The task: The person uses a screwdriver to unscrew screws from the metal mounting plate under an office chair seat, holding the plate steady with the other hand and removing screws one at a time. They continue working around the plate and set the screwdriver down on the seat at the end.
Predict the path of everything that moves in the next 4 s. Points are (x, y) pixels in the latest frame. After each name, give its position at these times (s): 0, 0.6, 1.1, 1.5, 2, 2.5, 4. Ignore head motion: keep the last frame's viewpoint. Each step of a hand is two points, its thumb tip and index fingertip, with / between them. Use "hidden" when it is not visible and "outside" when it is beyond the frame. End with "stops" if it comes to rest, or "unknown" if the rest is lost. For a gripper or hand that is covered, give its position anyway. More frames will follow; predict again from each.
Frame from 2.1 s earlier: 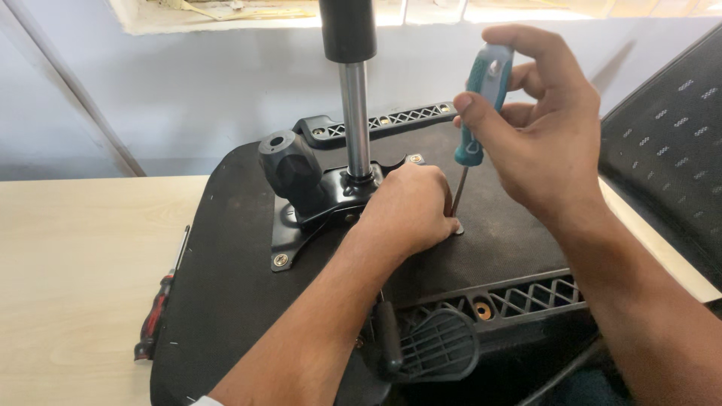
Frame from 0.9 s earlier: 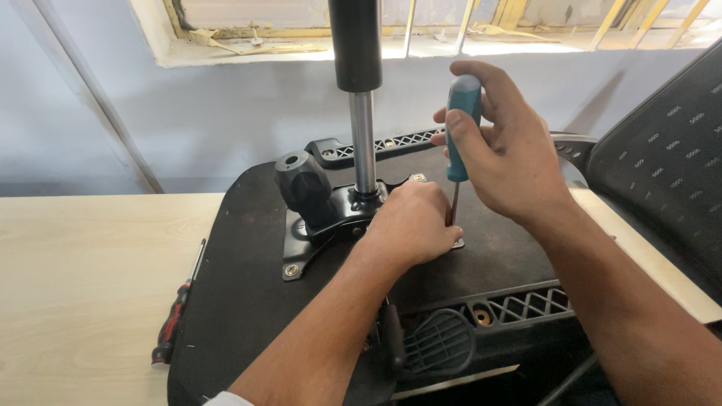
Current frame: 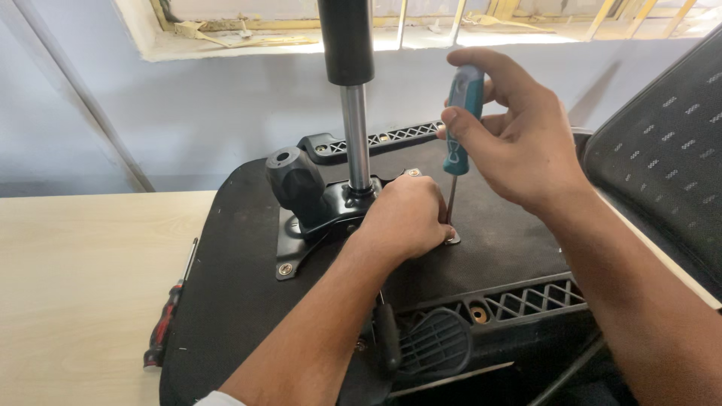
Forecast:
teal and grey screwdriver: (460, 133) (463, 134) (466, 133) (477, 133) (466, 135) (469, 134) (476, 138)
left hand: (452, 238)/(438, 223) (448, 236)/(435, 224) (440, 232)/(438, 224) (438, 228)/(441, 222) (437, 230)/(442, 221) (433, 224)/(439, 219) (441, 226)/(446, 222)
right hand: (453, 115)/(458, 57) (433, 119)/(465, 65) (450, 115)/(464, 58) (452, 117)/(488, 62) (445, 120)/(460, 60) (440, 123)/(469, 56) (467, 114)/(477, 68)

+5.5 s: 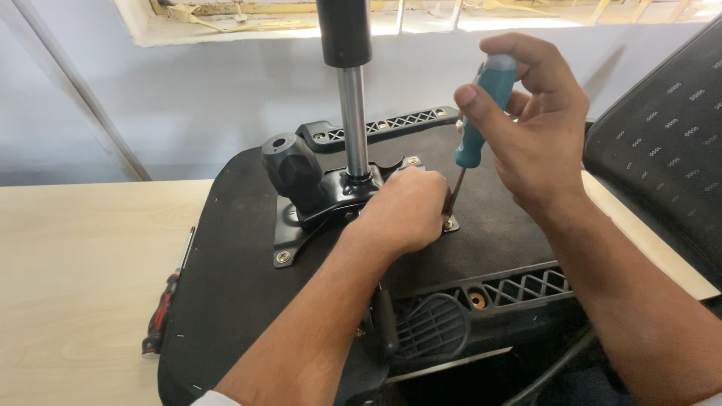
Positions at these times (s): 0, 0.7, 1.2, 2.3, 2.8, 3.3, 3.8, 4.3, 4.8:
teal and grey screwdriver: (479, 124) (470, 125) (460, 130) (481, 126) (479, 122) (496, 119) (479, 118) stops
left hand: (442, 218)/(437, 211) (435, 222)/(441, 212) (429, 218)/(438, 214) (427, 220)/(439, 215) (429, 219)/(440, 214) (430, 221)/(442, 215) (428, 221)/(436, 216) (440, 223)/(440, 215) (445, 223)/(437, 213)
right hand: (458, 93)/(480, 44) (468, 73)/(470, 68) (447, 95)/(452, 78) (472, 87)/(484, 58) (496, 96)/(496, 51) (493, 96)/(525, 41) (459, 102)/(491, 40) (474, 105)/(493, 44) (463, 104)/(492, 39)

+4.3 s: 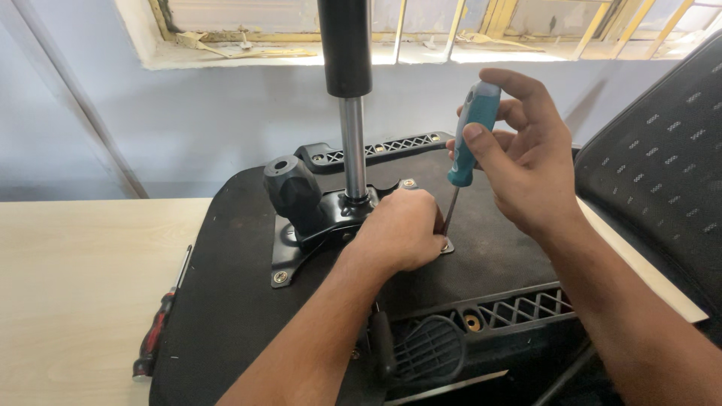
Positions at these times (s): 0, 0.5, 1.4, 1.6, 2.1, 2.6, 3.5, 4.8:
teal and grey screwdriver: (469, 147) (470, 147) (482, 147) (485, 147) (475, 147) (469, 145) (471, 152) (471, 153)
right hand: (468, 131)/(486, 76) (458, 130)/(484, 72) (467, 125)/(497, 77) (475, 121)/(501, 73) (459, 125)/(481, 78) (462, 131)/(474, 74) (469, 134)/(477, 88) (467, 138)/(484, 81)

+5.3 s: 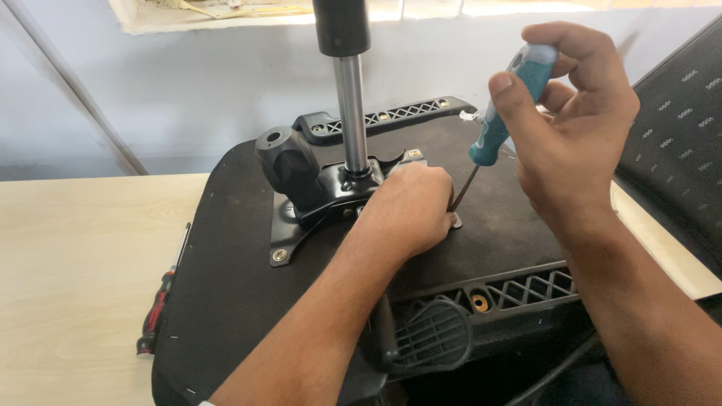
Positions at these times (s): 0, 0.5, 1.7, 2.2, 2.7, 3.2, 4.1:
right hand: (498, 76)/(522, 44) (488, 83)/(514, 41) (504, 90)/(517, 56) (498, 77)/(521, 26) (482, 89)/(508, 31) (487, 99)/(510, 40) (491, 82)/(506, 29)

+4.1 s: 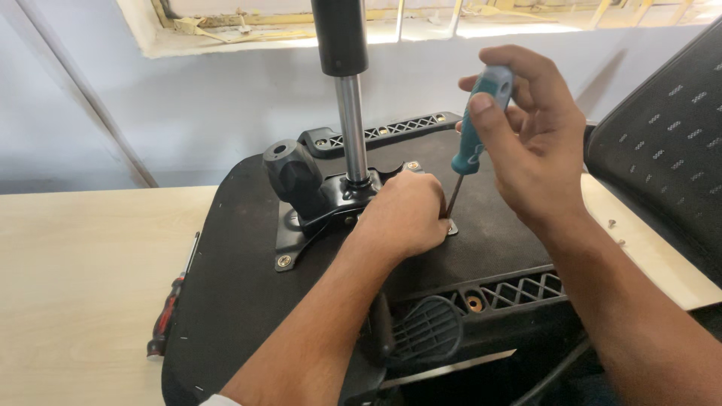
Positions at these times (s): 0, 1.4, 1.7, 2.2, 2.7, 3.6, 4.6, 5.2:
teal and grey screwdriver: (476, 131) (487, 136) (493, 132) (494, 134) (489, 132) stops
right hand: (473, 100)/(485, 53) (475, 95)/(495, 67) (493, 88)/(503, 55) (482, 102)/(502, 60) (489, 96)/(502, 59) (469, 98)/(487, 50) (479, 103)/(488, 52) (487, 111)/(501, 62)

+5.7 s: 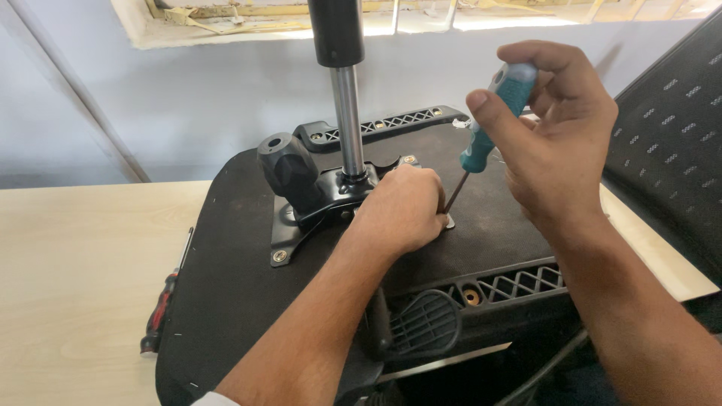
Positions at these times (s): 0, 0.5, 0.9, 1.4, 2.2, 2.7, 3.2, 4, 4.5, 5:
teal and grey screwdriver: (490, 129) (491, 129) (501, 131) (505, 126) (501, 123) (487, 129) (474, 134) (488, 119) (476, 121) (486, 124)
right hand: (478, 98)/(503, 59) (507, 113)/(502, 57) (495, 98)/(520, 58) (502, 101)/(536, 61) (507, 90)/(529, 48) (485, 96)/(507, 63) (458, 111)/(484, 69) (486, 90)/(512, 47) (486, 97)/(496, 50) (502, 99)/(511, 55)

